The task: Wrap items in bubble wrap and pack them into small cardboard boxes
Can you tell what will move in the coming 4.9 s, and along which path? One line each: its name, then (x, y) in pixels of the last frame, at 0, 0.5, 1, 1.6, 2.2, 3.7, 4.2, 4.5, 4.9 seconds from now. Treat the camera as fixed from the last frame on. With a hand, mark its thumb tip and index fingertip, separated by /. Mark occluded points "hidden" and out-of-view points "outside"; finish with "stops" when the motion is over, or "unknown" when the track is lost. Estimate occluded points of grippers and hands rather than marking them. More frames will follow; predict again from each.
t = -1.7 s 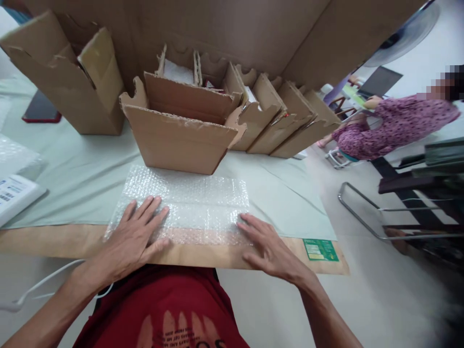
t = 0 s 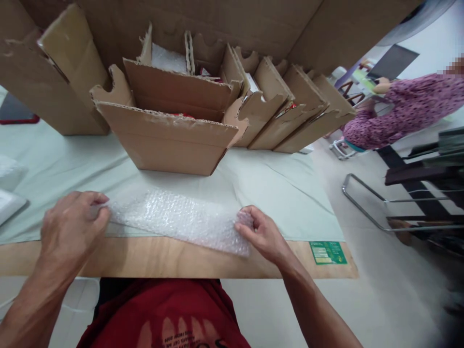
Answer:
large bubble wrap sheet: (176, 217) (187, 267) (181, 219) (175, 206) (169, 206) (164, 207) (163, 206) (163, 204) (162, 201)
left hand: (105, 204)/(107, 201) (167, 179)/(175, 176) (146, 239)/(167, 217) (162, 234)/(168, 218) (158, 239)/(161, 240) (148, 229)/(151, 220) (152, 235)/(156, 220) (148, 219)/(151, 209) (144, 207)/(137, 193)
right hand: (236, 225)/(234, 218) (202, 326)/(187, 318) (219, 265)/(188, 255) (188, 218)/(193, 184) (187, 224)/(174, 218) (180, 224)/(176, 210) (177, 227)/(171, 224) (178, 219)/(173, 206) (174, 212)/(166, 203)

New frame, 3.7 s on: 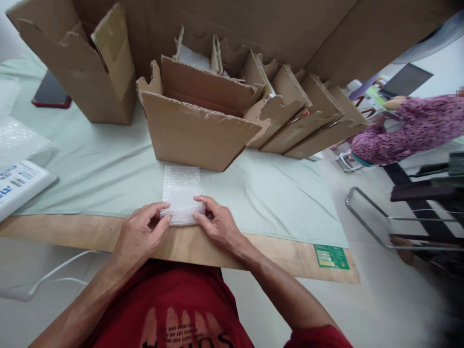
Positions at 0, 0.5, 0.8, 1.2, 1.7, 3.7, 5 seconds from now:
large bubble wrap sheet: (182, 196) (182, 195) (182, 193) (180, 191) (186, 200) (235, 118) (224, 128)
small cardboard box with red packets: (202, 118) (202, 118) (202, 118) (202, 118) (202, 118) (202, 118) (187, 135)
left hand: (167, 214)/(169, 207) (171, 221)/(176, 207) (167, 206)/(170, 197) (166, 194)/(158, 180) (184, 208)/(184, 196) unknown
right hand: (196, 214)/(192, 200) (194, 216)/(187, 213) (195, 208)/(191, 196) (190, 203)/(183, 194) (193, 216)/(192, 193) (290, 114)/(289, 113) (229, 153)/(229, 137)

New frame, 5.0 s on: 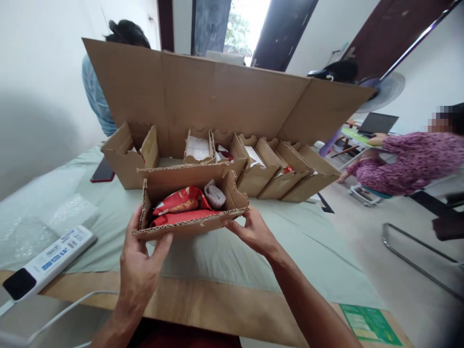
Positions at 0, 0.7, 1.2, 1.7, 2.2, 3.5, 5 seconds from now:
large bubble wrap sheet: (215, 196) (188, 225) (176, 199) (161, 188) hidden hidden hidden
small cardboard box with red packets: (190, 206) (169, 211) (169, 190) (155, 178) (166, 162) (163, 154) (163, 154)
small cardboard box with red and pink packets: (132, 157) (132, 157) (132, 157) (132, 157) (132, 157) (125, 162) (192, 209)
left hand: (168, 221)/(139, 199) (147, 219)/(138, 205) (150, 187)/(149, 180) unknown
right hand: (220, 214)/(220, 199) (204, 234)/(205, 209) (180, 215)/(183, 200) (172, 208)/(177, 191) (180, 210)/(177, 197) (129, 169)/(126, 171) (219, 238)/(218, 217)

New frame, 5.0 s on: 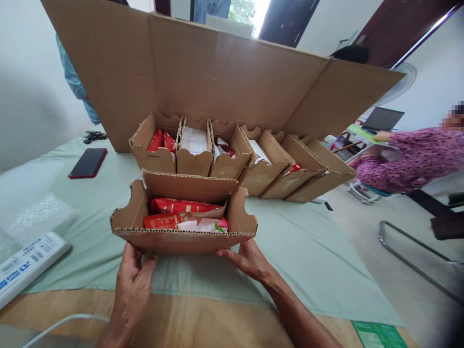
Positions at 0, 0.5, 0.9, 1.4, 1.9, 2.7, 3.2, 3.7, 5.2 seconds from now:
small cardboard box with red and pink packets: (185, 217) (209, 191) (208, 189) (200, 191) stops
small bubble wrap sheet: (42, 215) (42, 215) (42, 215) (42, 215) (35, 203) (212, 260) (209, 263) (208, 297) (201, 277)
left hand: (159, 248)/(147, 226) (181, 217)/(174, 198) unknown
right hand: (217, 252)/(217, 224) (228, 219)/(230, 212) (229, 220)/(228, 214) (150, 239)/(140, 245) (58, 202)/(56, 206) (250, 275)/(249, 280) (240, 267)/(233, 266) (248, 252)/(244, 257) (256, 303)/(241, 298)

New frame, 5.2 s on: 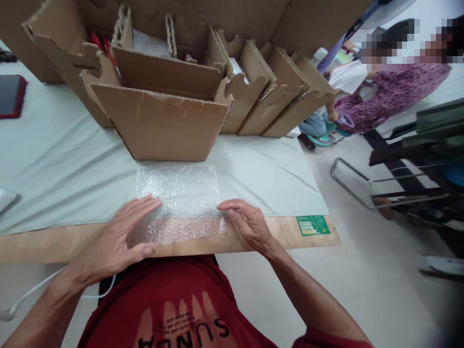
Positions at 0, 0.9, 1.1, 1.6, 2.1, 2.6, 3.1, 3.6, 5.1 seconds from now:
small bubble wrap sheet: (180, 201) (190, 193) (191, 193) (188, 193) (186, 194) (191, 210) (176, 217) (166, 200) (168, 189)
left hand: (155, 241)/(161, 206) (150, 222)/(157, 207) (153, 211)/(156, 211) (152, 199)/(149, 189) (140, 206)/(142, 190) (147, 203)/(146, 189) (166, 184)/(176, 173) (159, 228)/(164, 222) (140, 208)/(139, 200)
right hand: (229, 212)/(217, 210) (235, 193)/(227, 188) (237, 215)/(230, 189) (222, 196)/(219, 184) (214, 189)/(215, 189) (223, 214)/(216, 192) (191, 253)/(181, 249) (196, 228)/(184, 221) (182, 198)/(176, 194)

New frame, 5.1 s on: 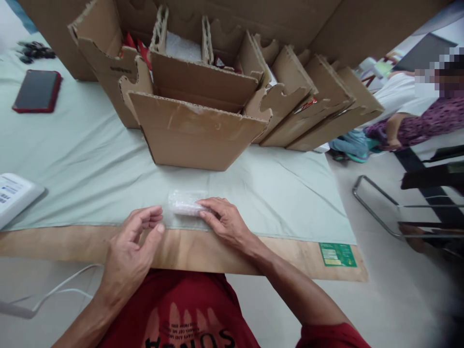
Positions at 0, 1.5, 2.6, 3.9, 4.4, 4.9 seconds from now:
small cardboard box with red and pink packets: (194, 116) (201, 118) (189, 113) (159, 133) (187, 132) (190, 122)
small bubble wrap sheet: (188, 203) (221, 54) hidden (146, 144) (165, 145) (155, 134)
left hand: (158, 219)/(156, 208) (153, 142)/(164, 137) (147, 143)/(126, 102) (123, 177)/(88, 140) (148, 176)/(125, 140) (136, 171)/(101, 125)
right hand: (200, 210)/(193, 205) (234, 39)/(239, 37) unknown

